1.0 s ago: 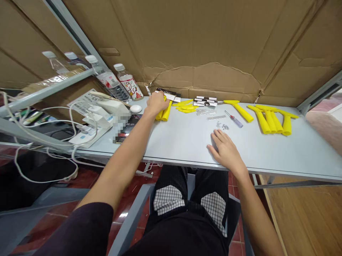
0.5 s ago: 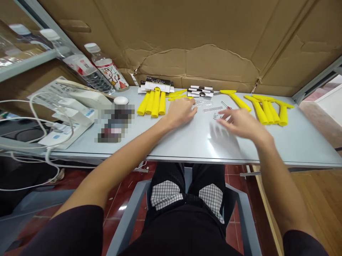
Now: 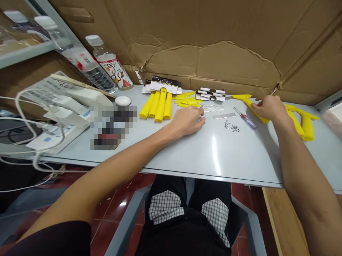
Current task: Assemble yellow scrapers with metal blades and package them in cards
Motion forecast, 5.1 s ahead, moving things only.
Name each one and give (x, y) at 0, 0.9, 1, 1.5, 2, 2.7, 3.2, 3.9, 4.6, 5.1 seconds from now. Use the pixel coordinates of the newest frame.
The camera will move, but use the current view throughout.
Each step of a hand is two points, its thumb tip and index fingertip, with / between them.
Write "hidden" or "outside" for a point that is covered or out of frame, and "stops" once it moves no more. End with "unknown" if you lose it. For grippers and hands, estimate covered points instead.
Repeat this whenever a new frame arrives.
yellow scraper handle: (253, 108) (214, 132) (210, 138) (212, 139) (211, 139) (211, 140) (211, 141) (212, 143) (215, 143) (215, 143)
metal scraper blade: (224, 115) (224, 115) (224, 115) (224, 115) (224, 115) (229, 105) (219, 110) (217, 113) stops
left hand: (204, 119)/(202, 119) (211, 105)/(211, 109) (211, 110)/(211, 115) (209, 113)/(211, 116) (210, 114)/(211, 117) (210, 116)/(211, 117) (211, 116)/(212, 118) (214, 117)/(213, 118) (214, 117)/(214, 116) (214, 117)/(215, 116)
right hand: (251, 105)/(254, 103) (204, 134)/(213, 134) (203, 139)/(210, 139) (244, 108)/(242, 109) (233, 115)/(229, 113) (235, 108)/(235, 111) (226, 115)/(228, 116) (221, 117)/(224, 116) stops

